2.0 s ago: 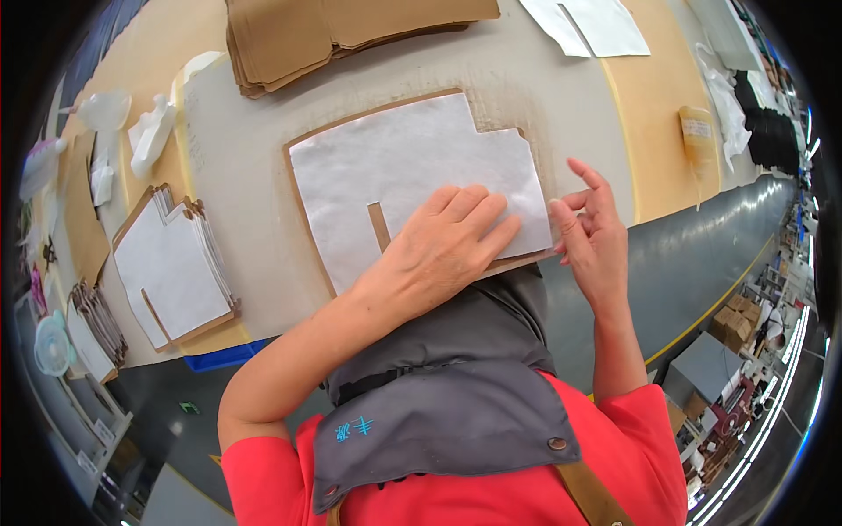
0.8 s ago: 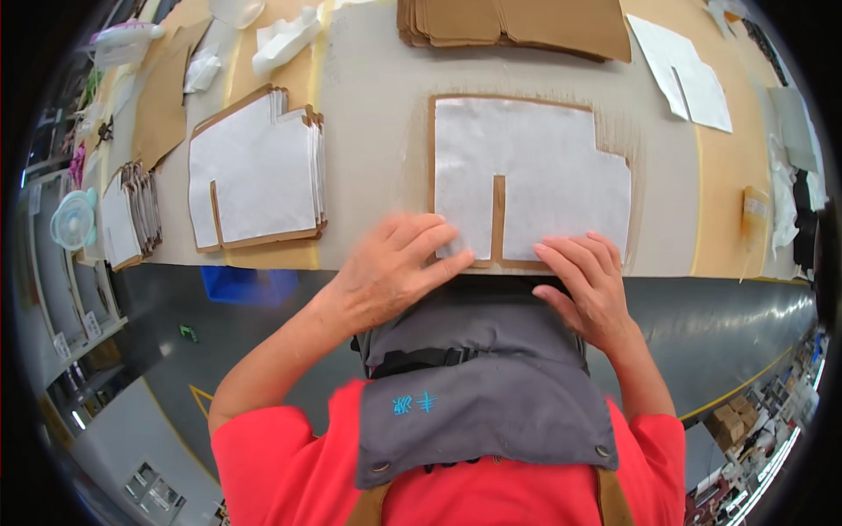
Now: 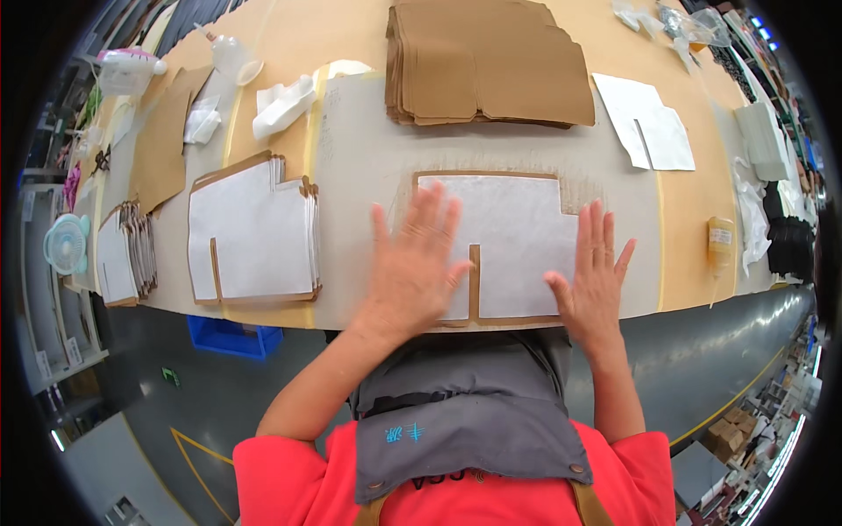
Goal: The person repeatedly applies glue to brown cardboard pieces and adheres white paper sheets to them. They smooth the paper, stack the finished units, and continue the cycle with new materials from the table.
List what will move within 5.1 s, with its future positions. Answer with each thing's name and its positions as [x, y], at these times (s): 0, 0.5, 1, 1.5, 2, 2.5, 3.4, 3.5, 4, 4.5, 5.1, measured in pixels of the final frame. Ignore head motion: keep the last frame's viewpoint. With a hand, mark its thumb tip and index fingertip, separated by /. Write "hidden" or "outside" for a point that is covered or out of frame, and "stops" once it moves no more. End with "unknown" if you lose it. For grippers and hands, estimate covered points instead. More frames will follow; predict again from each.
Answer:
brown cardboard piece faced with white paper: [503, 247] [503, 247] [506, 239] [492, 254] [235, 228] [253, 231] stops
notched brown cardboard piece: [492, 63] [492, 63] [492, 63] [492, 63] [492, 63] [486, 43] [497, 52] [514, 54] [495, 123] [500, 243] [500, 246]
left hand: [463, 262]/[448, 198] [470, 259]/[454, 197] [455, 264]/[451, 204] [425, 275]/[404, 220] [182, 245]/[176, 225] [234, 200]/[225, 178] [437, 17]/[450, 39] [482, 20]/[476, 30] [448, 125]/[475, 97] [430, 234]/[412, 172] [526, 276]/[533, 215]

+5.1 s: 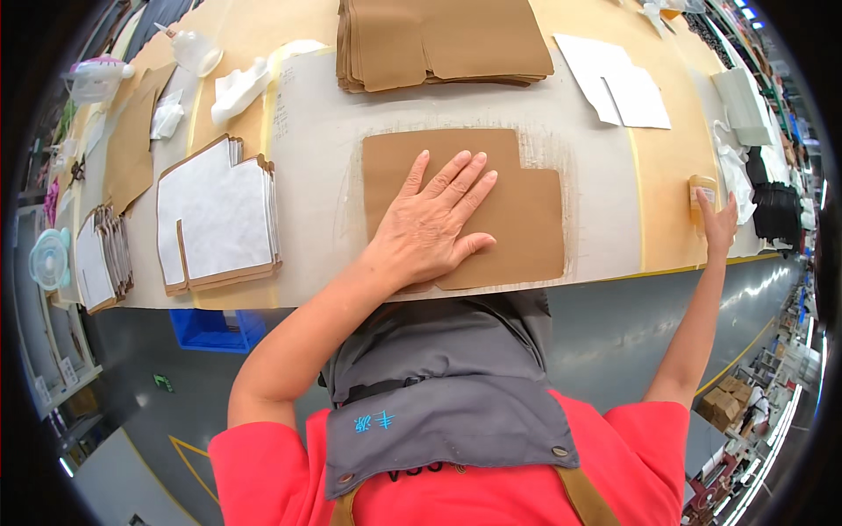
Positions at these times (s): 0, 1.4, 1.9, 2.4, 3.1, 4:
amber glue squeeze bottle: [703, 200] [563, 159] [438, 161] [442, 169] [547, 180] [604, 195]
left hand: [492, 238]/[494, 174] [447, 280]/[444, 225] [400, 248]/[391, 214] [399, 249]/[392, 215] [394, 250]/[391, 216] [385, 246]/[384, 214]
right hand: [700, 191]/[732, 192] [597, 179]/[586, 137] [433, 230]/[504, 125] [437, 233]/[503, 141] [519, 234]/[600, 166] [598, 217]/[650, 183]

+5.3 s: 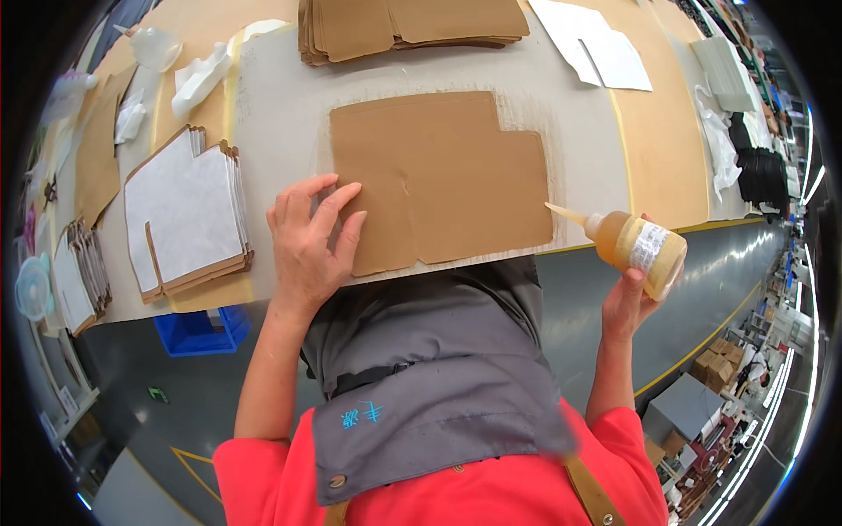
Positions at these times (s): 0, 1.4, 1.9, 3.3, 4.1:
amber glue squeeze bottle: [638, 250] [570, 269] [600, 220] [553, 226] [618, 210]
right hand: [634, 271]/[669, 232] [592, 286]/[580, 248] [630, 252]/[606, 189] [543, 260]/[579, 181] [652, 237]/[620, 184]

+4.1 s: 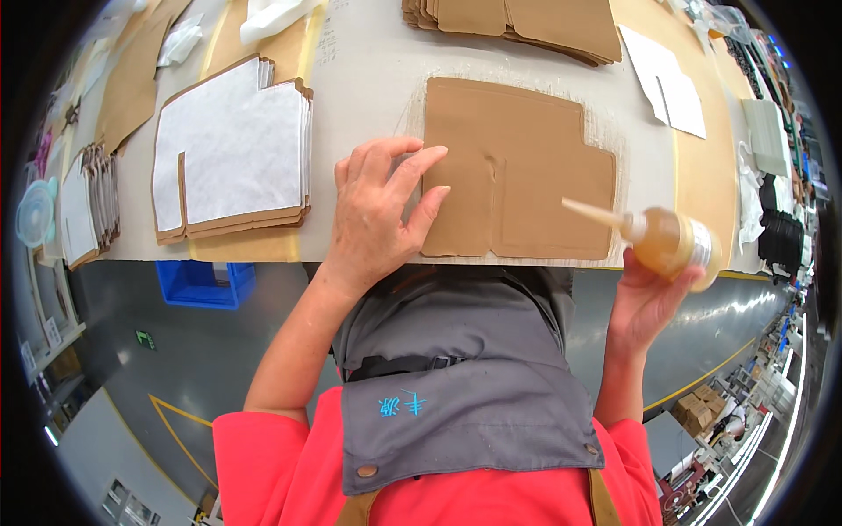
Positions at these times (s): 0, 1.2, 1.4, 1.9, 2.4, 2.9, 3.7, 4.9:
amber glue squeeze bottle: [671, 245] [611, 244] [610, 250] [573, 238] [580, 89] [576, 110] [566, 222] [712, 211]
left hand: [434, 192]/[440, 153] [434, 190]/[441, 152] [433, 189]/[442, 153] [427, 181]/[434, 147] [403, 169]/[407, 141] [409, 169]/[411, 140] [405, 163]/[408, 137] [458, 141]/[472, 111]
right hand: [697, 276]/[675, 221] [624, 275]/[631, 207] [621, 283]/[627, 212] [603, 265]/[588, 198] [604, 91]/[581, 69] [603, 118]/[577, 91] [580, 259]/[574, 176] [651, 126]/[664, 101]

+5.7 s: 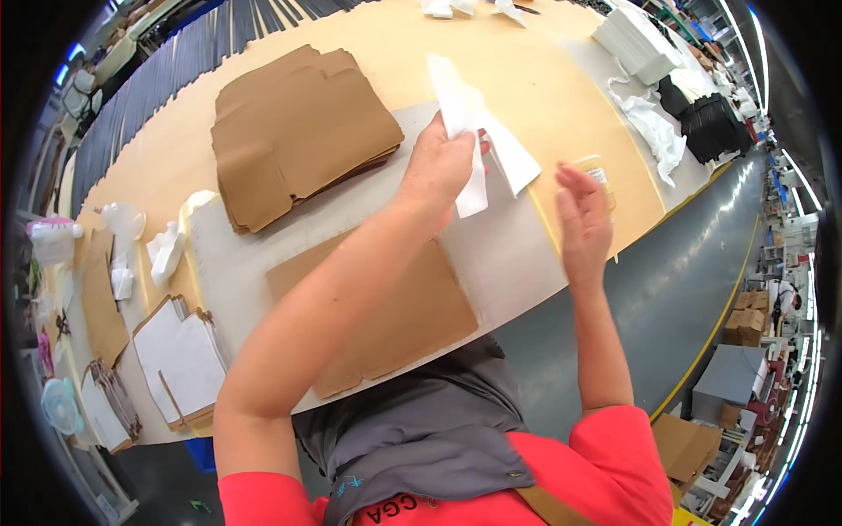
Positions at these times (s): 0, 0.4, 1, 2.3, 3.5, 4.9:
notched white paper sheet: [478, 131] [401, 182] [379, 314] [377, 303] stops
left hand: [477, 132]/[477, 120] [380, 196]/[418, 155] [318, 344]/[319, 316] [316, 322]/[316, 299] [319, 327]/[299, 297] [326, 359]/[311, 331]
right hand: [558, 193]/[564, 170] [508, 209]/[476, 206] [454, 303]/[452, 285] [444, 282]/[446, 262] stops

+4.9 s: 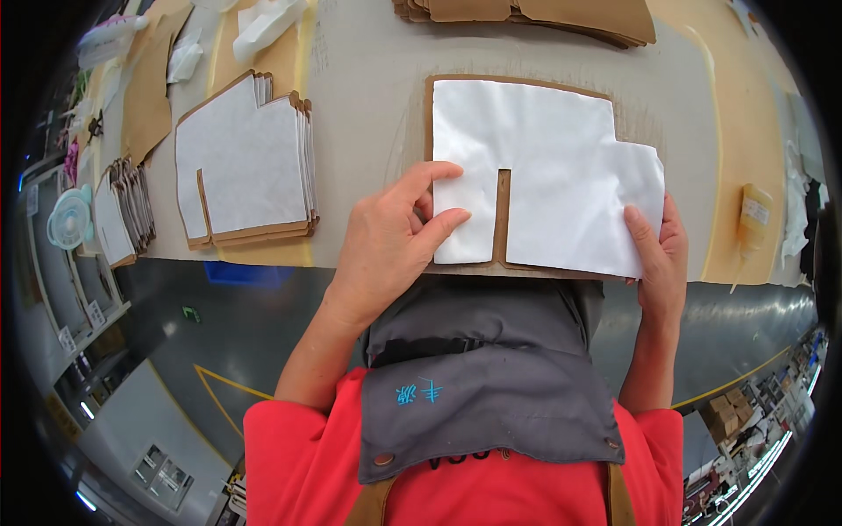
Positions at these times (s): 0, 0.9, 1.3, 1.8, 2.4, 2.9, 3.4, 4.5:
notched white paper sheet: [542, 178] [540, 179] [529, 172] stops
left hand: [459, 216]/[453, 173] [485, 193]/[493, 143] [588, 188]/[614, 168] [592, 206]/[619, 188] [599, 214]/[622, 189] [529, 154]/[530, 98] [482, 191]/[464, 106] [504, 146]/[499, 82]
right hand: [631, 205]/[631, 182] [638, 204]/[646, 176] [637, 216]/[657, 180] [640, 223]/[666, 191] [583, 292]/[605, 231] [531, 200]/[567, 116] [559, 197]/[603, 115] [494, 183]/[520, 98]

